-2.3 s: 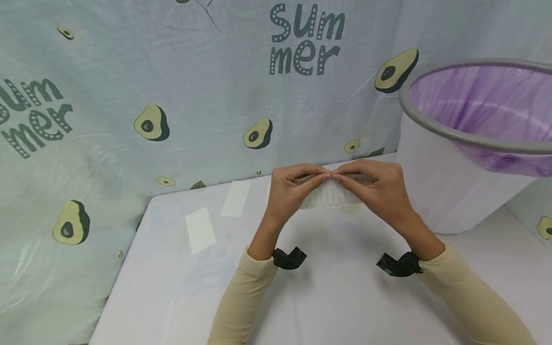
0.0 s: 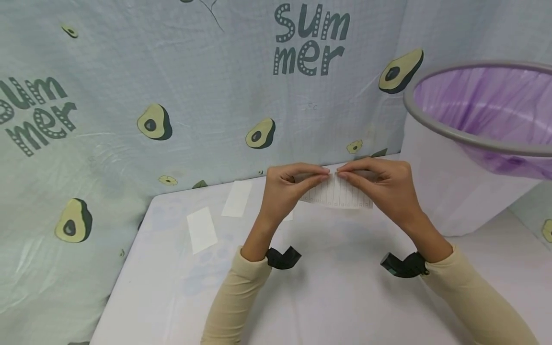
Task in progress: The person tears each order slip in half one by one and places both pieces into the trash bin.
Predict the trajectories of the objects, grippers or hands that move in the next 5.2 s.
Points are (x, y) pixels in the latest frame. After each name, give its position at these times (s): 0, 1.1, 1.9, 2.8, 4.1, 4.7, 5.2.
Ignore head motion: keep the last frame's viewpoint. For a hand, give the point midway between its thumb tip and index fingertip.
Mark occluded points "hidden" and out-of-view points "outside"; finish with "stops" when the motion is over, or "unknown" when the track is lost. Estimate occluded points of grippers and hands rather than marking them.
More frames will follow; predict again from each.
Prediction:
white lined order slip: (335, 194) (335, 197) (335, 193) (339, 188) (363, 190) (368, 187) (379, 190)
right hand: (339, 177) (344, 181) (345, 179) (355, 175) (368, 173) (372, 174) (384, 171)

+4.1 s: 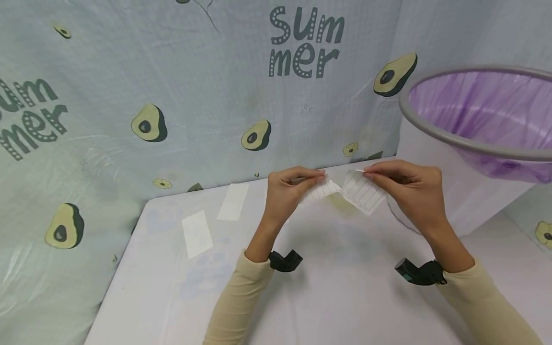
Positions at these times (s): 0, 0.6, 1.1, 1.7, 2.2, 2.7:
white lined order slip: (360, 193) (364, 189) (376, 192) (381, 201) (401, 217) (427, 224)
left hand: (319, 177) (318, 178) (315, 177) (318, 179) (324, 177) (329, 171)
right hand: (364, 176) (368, 176) (380, 174) (383, 184) (393, 199) (417, 205)

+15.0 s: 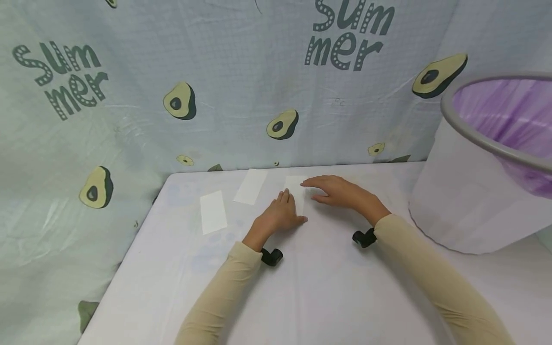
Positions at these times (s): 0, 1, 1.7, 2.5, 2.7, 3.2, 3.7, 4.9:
white lined order slip: (295, 194) (298, 200) (297, 208) (299, 204) (301, 204) (307, 202) (306, 202) (333, 203)
left hand: (295, 205) (292, 204) (289, 210) (289, 196) (290, 193) (294, 191) (296, 191) (318, 191)
right hand: (304, 193) (301, 202) (301, 209) (297, 195) (299, 193) (303, 191) (302, 191) (323, 191)

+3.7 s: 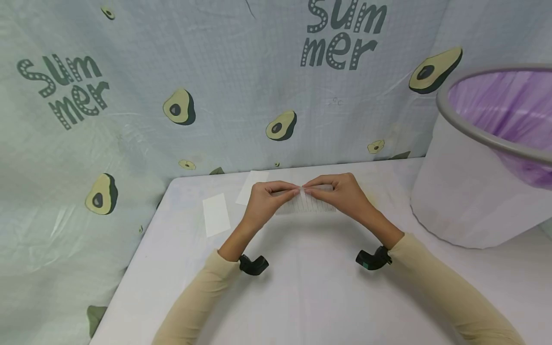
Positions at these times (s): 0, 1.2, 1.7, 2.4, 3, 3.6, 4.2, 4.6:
white lined order slip: (304, 201) (328, 203) (335, 200) (343, 198) (353, 195) (364, 193) (374, 190) (384, 189)
left hand: (296, 191) (317, 190) (325, 186) (334, 182) (345, 178) (352, 176) (361, 179) (369, 176)
right hand: (302, 191) (321, 191) (330, 186) (340, 182) (350, 179) (360, 176) (378, 176) (389, 175)

